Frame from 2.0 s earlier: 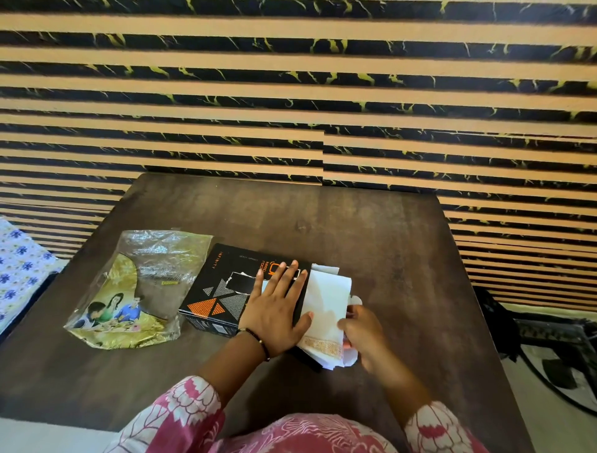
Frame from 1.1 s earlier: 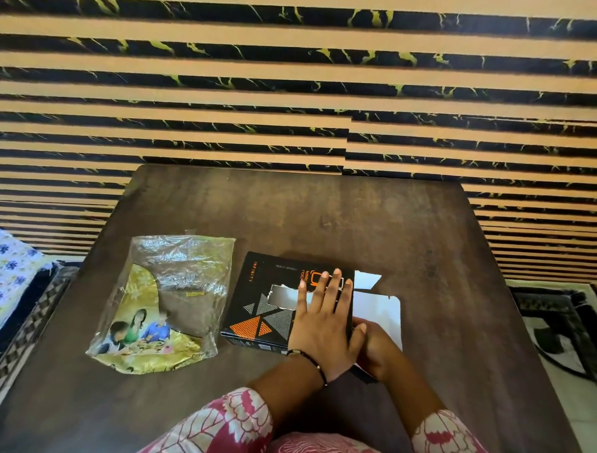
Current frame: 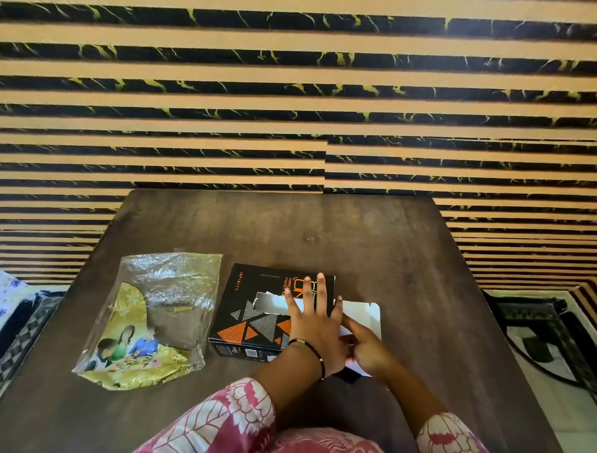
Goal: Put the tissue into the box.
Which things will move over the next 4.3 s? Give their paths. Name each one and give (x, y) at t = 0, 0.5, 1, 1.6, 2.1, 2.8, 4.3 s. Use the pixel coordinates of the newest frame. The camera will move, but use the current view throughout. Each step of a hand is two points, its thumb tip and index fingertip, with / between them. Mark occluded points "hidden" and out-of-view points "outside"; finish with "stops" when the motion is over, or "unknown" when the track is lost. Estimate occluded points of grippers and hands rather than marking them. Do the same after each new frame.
black and orange tissue box: (277, 314) (278, 316) (279, 316) (279, 318) (277, 318) (275, 319) (298, 262)
left hand: (358, 336)/(343, 291) (346, 333)/(339, 300) (341, 335)/(341, 299) (340, 337)/(328, 303) (351, 324)/(329, 285) (345, 323)/(328, 281) (286, 267)/(274, 240)
right hand: (328, 340)/(327, 321) (335, 368)/(327, 345) (362, 327)/(359, 317) (353, 334)/(345, 319) (339, 326)/(329, 310) (332, 356)/(321, 331) (309, 321)/(313, 272)

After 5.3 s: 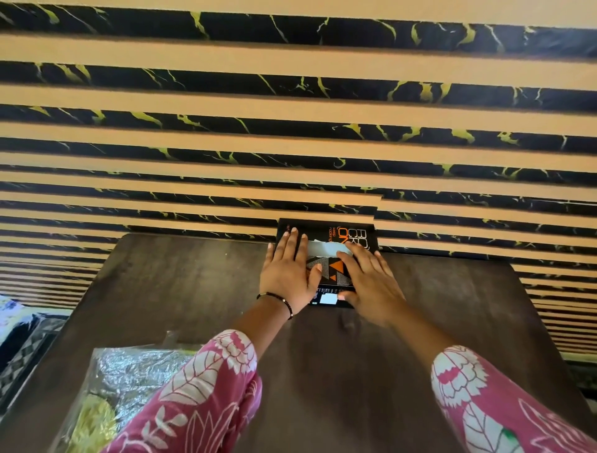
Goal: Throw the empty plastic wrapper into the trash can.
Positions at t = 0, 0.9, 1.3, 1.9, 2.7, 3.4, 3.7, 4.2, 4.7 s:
black and orange tissue box: (326, 262) (322, 244) stops
clear and yellow plastic wrapper: (126, 402) (184, 412) (262, 409) (312, 401) (335, 405) (353, 434) (359, 451) outside outside
left hand: (317, 261)/(303, 232) outside outside outside outside outside outside outside outside
right hand: (337, 290)/(339, 245) outside outside outside outside outside outside outside outside

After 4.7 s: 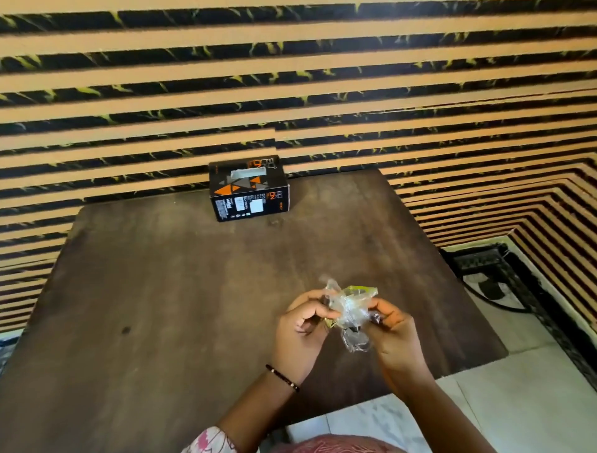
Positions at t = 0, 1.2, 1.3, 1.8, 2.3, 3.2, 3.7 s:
clear and yellow plastic wrapper: (350, 313) outside outside (580, 245) (563, 199) (446, 263) hidden
left hand: (337, 317)/(339, 317) outside outside (569, 249)/(572, 242) (572, 199)/(572, 198) (448, 276)/(433, 269) (437, 290)/(427, 280)
right hand: (354, 324)/(349, 305) outside outside (595, 266)/outside (570, 212)/(567, 203) (453, 263)/(447, 262) (433, 281)/(429, 282)

